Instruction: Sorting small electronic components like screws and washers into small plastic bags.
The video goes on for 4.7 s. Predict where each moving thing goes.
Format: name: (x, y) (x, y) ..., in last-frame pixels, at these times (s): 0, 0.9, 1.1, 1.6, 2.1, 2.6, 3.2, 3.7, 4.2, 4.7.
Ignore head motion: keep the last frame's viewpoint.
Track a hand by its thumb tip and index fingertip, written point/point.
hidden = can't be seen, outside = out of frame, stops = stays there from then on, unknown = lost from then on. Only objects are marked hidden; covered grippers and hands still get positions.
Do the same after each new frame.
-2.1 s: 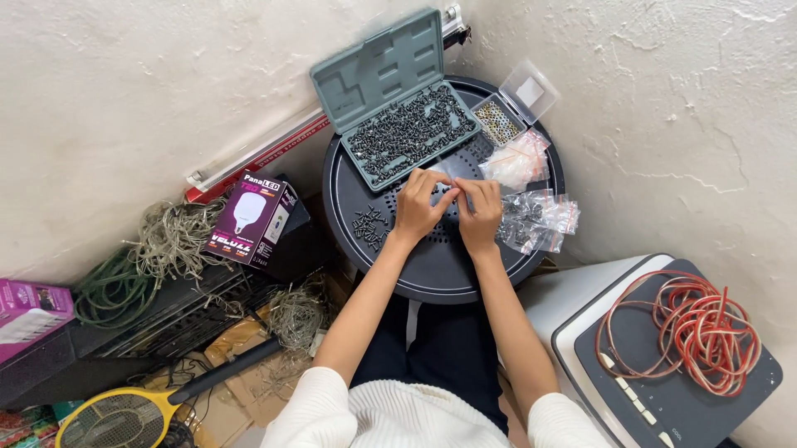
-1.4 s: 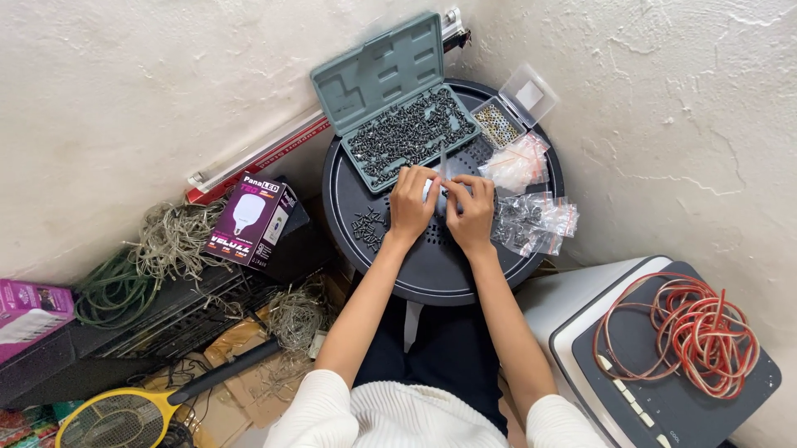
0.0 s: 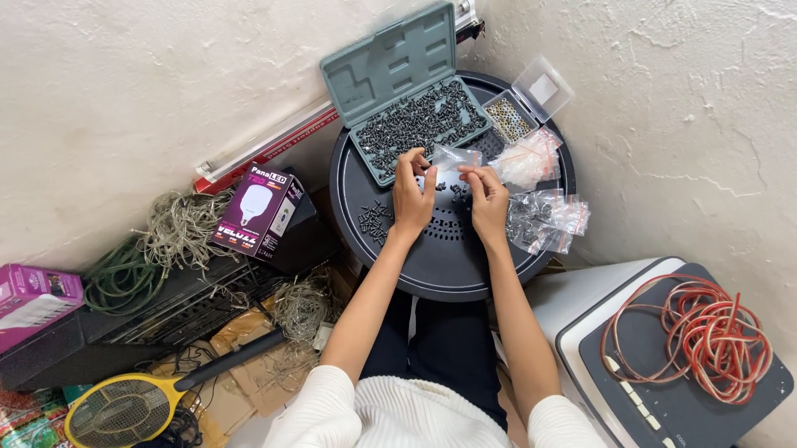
small clear plastic zip bag: (453, 164) (447, 174) (438, 169) (422, 167) (423, 171) (455, 178) (423, 168) (420, 169) (414, 160) (438, 176)
left hand: (432, 165)/(424, 151) (461, 183)/(457, 154) (454, 174)/(447, 151) (407, 153)/(423, 140) (411, 155)/(434, 146) (458, 174)/(465, 170) (411, 150)/(436, 144) (407, 155)/(434, 145) (395, 151)/(422, 137) (424, 159)/(452, 156)
right hand: (468, 171)/(458, 168) (460, 178)/(451, 178) (463, 177)/(472, 156) (436, 186)/(434, 181) (440, 174)/(440, 172) (470, 160)/(474, 158) (450, 179)/(446, 175) (439, 181)/(442, 185) (450, 174)/(452, 173) (471, 146)/(467, 145)

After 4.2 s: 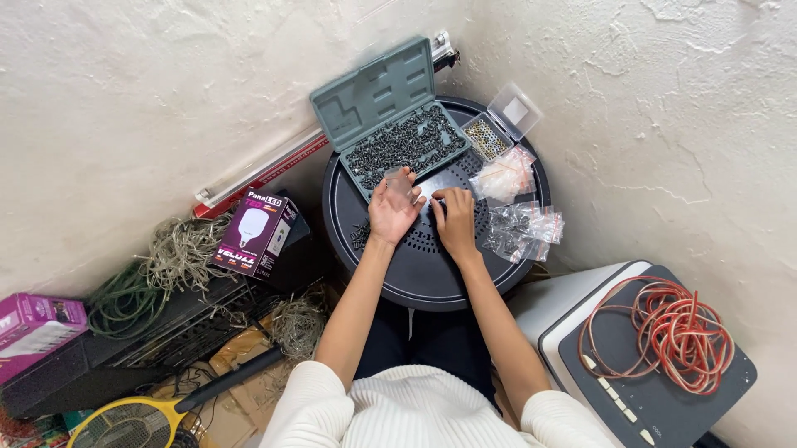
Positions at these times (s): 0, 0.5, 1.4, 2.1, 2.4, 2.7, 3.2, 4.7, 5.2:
small clear plastic zip bag: (398, 187) (420, 200) (414, 199) (427, 208) (430, 213) (416, 201) (418, 200) (410, 195) (419, 198)
left hand: (381, 178)/(405, 166) (407, 186)/(432, 182) (403, 183)/(428, 178) (418, 195)/(444, 194) (424, 201)/(447, 201) (405, 188)/(432, 185) (405, 187)/(431, 183) (394, 182)/(420, 173) (407, 187)/(432, 180)
right hand: (430, 198)/(432, 198) (446, 174)/(443, 174) (452, 218)/(453, 213) (459, 195)/(457, 194) (444, 192)/(439, 187) (458, 197)/(455, 193) (448, 209)/(446, 206) (443, 212)/(441, 209) (454, 188)/(455, 186)

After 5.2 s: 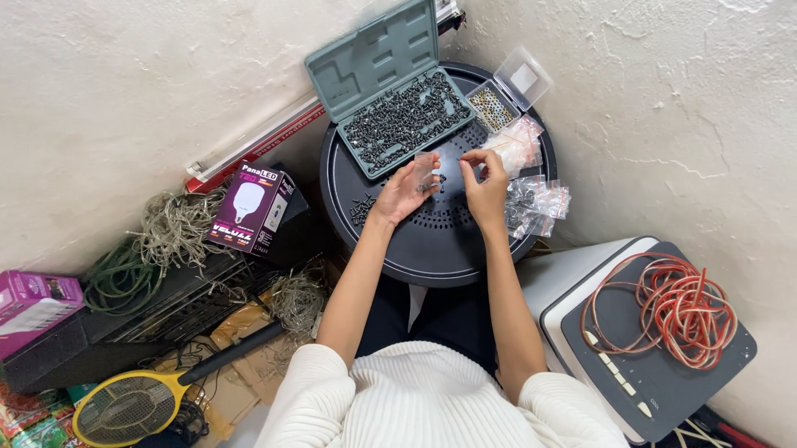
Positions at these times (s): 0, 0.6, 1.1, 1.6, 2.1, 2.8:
small clear plastic zip bag: (423, 173) (419, 174) (421, 175) (428, 180) (401, 167) (426, 179)
left hand: (411, 160)/(437, 153) (406, 160)/(434, 153) (406, 160)/(434, 154) (419, 168)/(444, 165) (382, 156)/(409, 143) (418, 168)/(441, 164)
right hand: (462, 162)/(463, 160) (462, 170)/(458, 165) (447, 185)/(445, 184) (452, 163)/(451, 161) (446, 178)/(449, 175) (453, 169)/(454, 168)

